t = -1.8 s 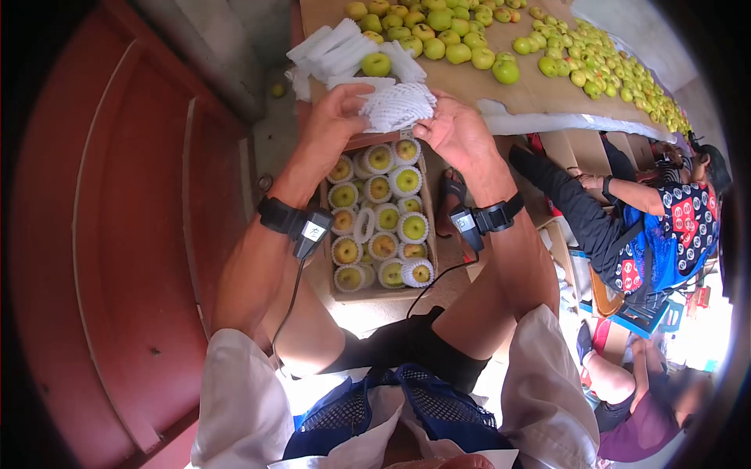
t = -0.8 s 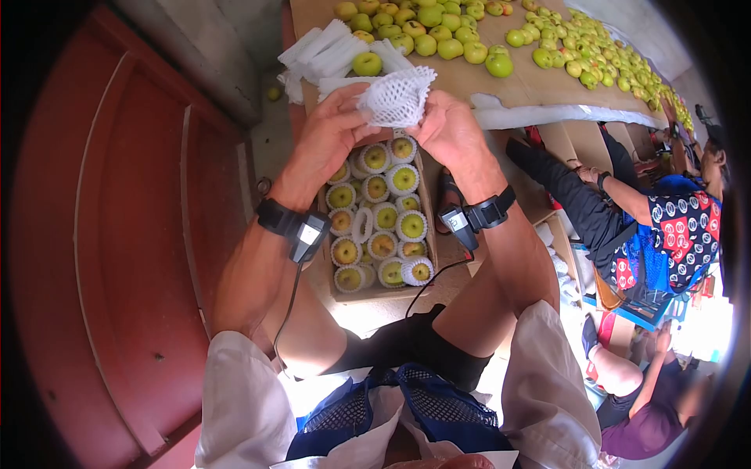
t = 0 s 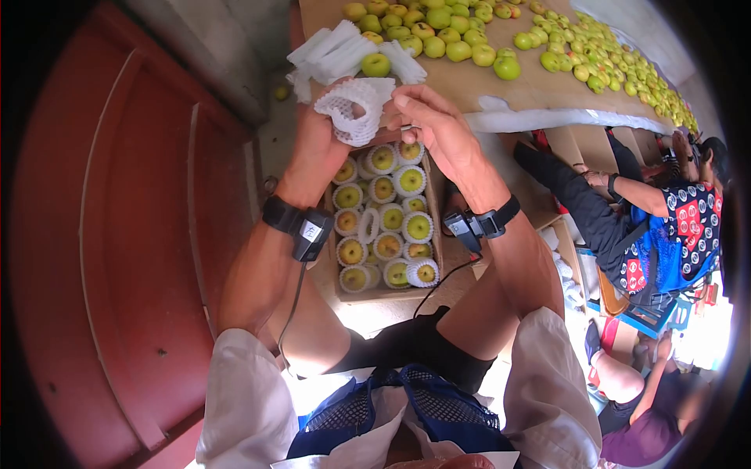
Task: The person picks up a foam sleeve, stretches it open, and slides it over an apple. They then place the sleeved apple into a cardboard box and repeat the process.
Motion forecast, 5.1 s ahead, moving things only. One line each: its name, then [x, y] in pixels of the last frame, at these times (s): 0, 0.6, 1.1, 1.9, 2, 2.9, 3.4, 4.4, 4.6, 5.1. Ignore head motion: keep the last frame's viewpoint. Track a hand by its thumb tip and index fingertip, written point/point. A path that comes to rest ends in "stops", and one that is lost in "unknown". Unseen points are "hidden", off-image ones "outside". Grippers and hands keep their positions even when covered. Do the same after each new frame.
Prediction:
white foam net sleeve: [354, 110] [373, 115] [378, 97] [400, 86] [394, 93] [398, 136] [406, 116] [393, 109] [384, 108] [364, 105]
left hand: [336, 90]/[349, 76] [351, 97]/[361, 84] [349, 77]/[372, 72] [365, 96]/[367, 75] [362, 99]/[361, 78] [379, 126]/[380, 98] [383, 109]/[370, 92] [391, 89]/[402, 91] [372, 88]/[385, 93] [345, 90]/[364, 84]
right hand: [401, 99]/[395, 97] [390, 118]/[385, 112] [422, 85]/[395, 77] [436, 73]/[414, 78] [454, 63]/[418, 77] [398, 133]/[391, 108] [409, 123]/[402, 106] [402, 106]/[401, 86] [398, 108]/[390, 85] [405, 111]/[401, 96]

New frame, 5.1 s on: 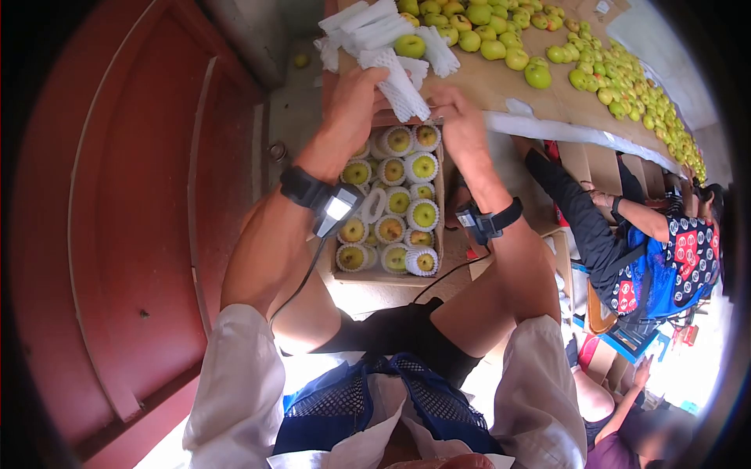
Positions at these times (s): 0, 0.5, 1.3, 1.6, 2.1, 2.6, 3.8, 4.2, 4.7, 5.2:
white foam net sleeve: [400, 88] [410, 108] [380, 124] [371, 124] [348, 109] [340, 64] [375, 69] [384, 75] [379, 77] [401, 93]
white foam net sleeve: [373, 205] [373, 205] [373, 205] [375, 209] [364, 178] [417, 80] [417, 79] [427, 87] [425, 91] [440, 101]
left hand: [385, 70]/[402, 69] [414, 76]/[429, 88] [390, 60]/[392, 63] [388, 63]/[388, 71] [350, 44]/[349, 58] [368, 57]/[371, 56] [403, 78]/[398, 69] [406, 88]/[402, 78] [397, 85]/[394, 75] [397, 103]/[407, 82]
right hand: [435, 103]/[433, 88] [415, 109]/[400, 109] [391, 194]/[382, 192] [398, 215]/[376, 208] [374, 176]/[376, 166] [449, 84]/[447, 93] [444, 76]/[445, 74] [439, 90]/[444, 74] [449, 86]/[437, 78] [456, 80]/[443, 83]

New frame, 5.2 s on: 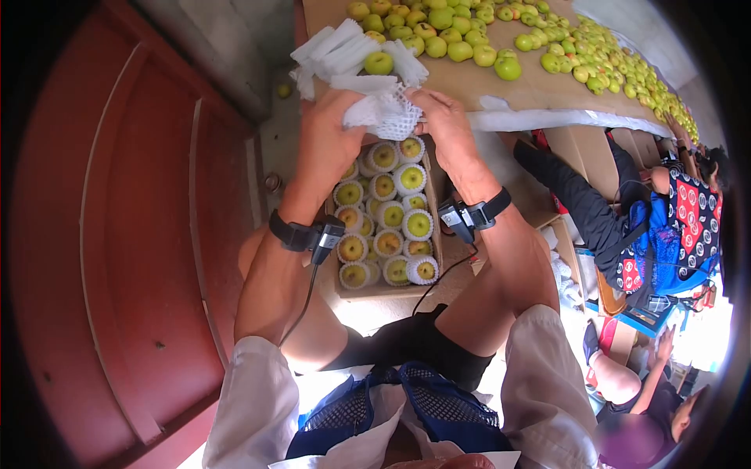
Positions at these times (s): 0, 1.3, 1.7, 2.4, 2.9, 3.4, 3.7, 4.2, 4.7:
white foam net sleeve: [361, 113] [398, 132] [375, 116] [348, 135] [333, 136] [337, 139] [331, 136] [336, 107] [342, 108]
white foam net sleeve: [397, 114] [421, 107] [410, 109] [384, 102] [379, 99] [372, 102] [392, 89] [385, 105] [388, 98]
left hand: [359, 122]/[365, 100] [390, 145]/[404, 105] [377, 127]/[376, 102] [346, 97]/[351, 92] [331, 104]/[342, 102] [338, 105]/[347, 107] [333, 96]/[340, 100] [366, 99]/[363, 88] [377, 111]/[369, 98]
right hand: [411, 90]/[402, 94] [431, 85]/[423, 82] [415, 91]/[408, 82] [397, 119]/[387, 104] [406, 106]/[402, 81] [389, 117]/[381, 85] [402, 95]/[395, 91] [385, 123]/[377, 100] [394, 105]/[391, 98]

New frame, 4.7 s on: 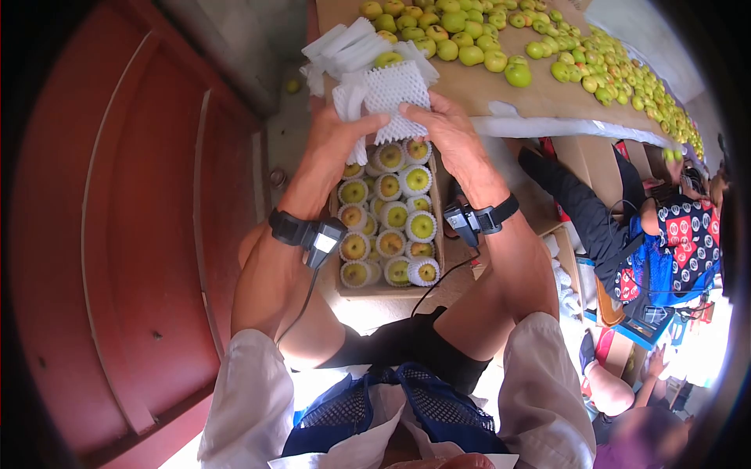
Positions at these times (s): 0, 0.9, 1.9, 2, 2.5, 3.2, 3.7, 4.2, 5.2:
white foam net sleeve: [350, 108] [356, 107] [364, 131] [370, 134] [374, 118] [375, 136] [379, 100] [423, 126] [365, 170]
white foam net sleeve: [397, 101] [395, 99] [375, 108] [377, 112] [381, 120] [381, 138] [384, 97] [426, 121] [366, 168]
left hand: [385, 114]/[378, 99] [382, 103]/[380, 97] [356, 91]/[373, 93] [363, 91]/[380, 94] [367, 86]/[380, 79] [383, 99]/[388, 101] [415, 103]/[394, 88] [447, 134]/[421, 128] [340, 79]/[360, 117]
right hand: [402, 108]/[399, 100] [397, 120]/[405, 95] [389, 135]/[387, 111] [386, 137]/[386, 112] [380, 136]/[390, 106] [373, 166]/[368, 150] [374, 158]/[378, 131] [367, 152]/[374, 124] [361, 191]/[381, 213]

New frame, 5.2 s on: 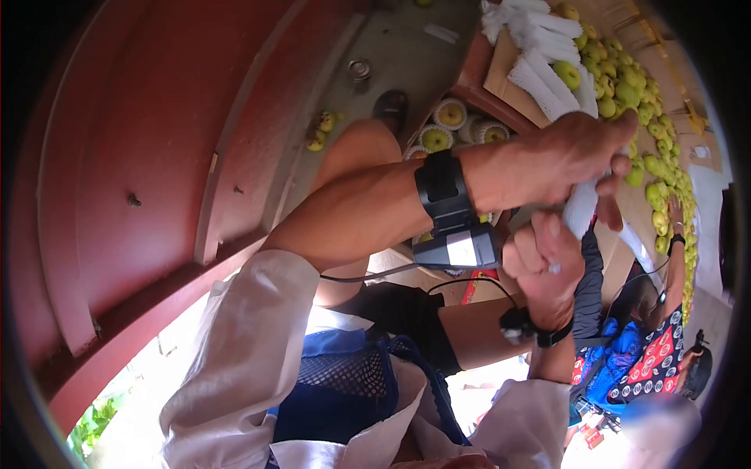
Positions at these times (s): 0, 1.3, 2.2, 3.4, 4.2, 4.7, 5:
white foam net sleeve: [580, 209] [558, 156] [570, 254] [547, 290] [549, 284] stops
white foam net sleeve: [582, 209] [560, 155] [573, 256] [550, 292] [552, 286] stops
left hand: [633, 125]/[615, 167] [620, 99]/[586, 131] [657, 191]/[640, 198] [642, 258]/[630, 240] [635, 276]/[614, 261] [635, 281]/[607, 268] [636, 287]/[605, 274]
right hand: [556, 217]/[552, 249] [526, 156]/[526, 149] [586, 207]/[580, 185] [588, 259]/[605, 179] [622, 255]/[624, 211] [599, 310]/[617, 285] [592, 313]/[606, 287]

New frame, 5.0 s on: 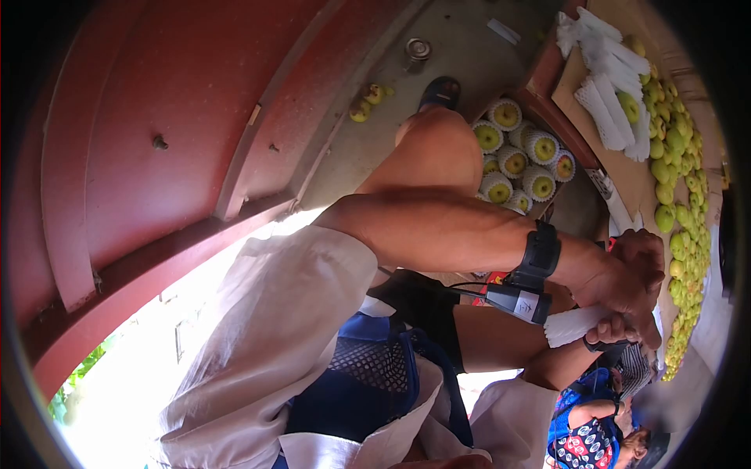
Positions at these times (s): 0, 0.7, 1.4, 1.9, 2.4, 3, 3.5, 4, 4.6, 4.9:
white foam net sleeve: [575, 326] [570, 331] [569, 329] [568, 329] [601, 293] [646, 185] [699, 204] [654, 123] [642, 98] [626, 98]
white foam net sleeve: [577, 328] [573, 333] [572, 331] [570, 331] [602, 295] [647, 189] [699, 206] [656, 125] [645, 100] [629, 100]
left hand: [647, 353]/[626, 333] [651, 349]/[628, 328] [651, 344]/[627, 324] [643, 283]/[622, 298] [690, 281]/[654, 285] [684, 141]/[669, 156] [647, 42]/[649, 60] [633, 30]/[635, 39] [649, 54]/[649, 56] [653, 66]/[651, 68]
right hand: [601, 363]/[621, 342] [600, 364]/[615, 342] [601, 367]/[615, 346] [606, 362]/[620, 342] [668, 260]/[649, 244] [641, 213]/[638, 185] [705, 217]/[698, 201] [654, 148]/[662, 142] [645, 124]/[652, 114] [631, 121]/[641, 112]

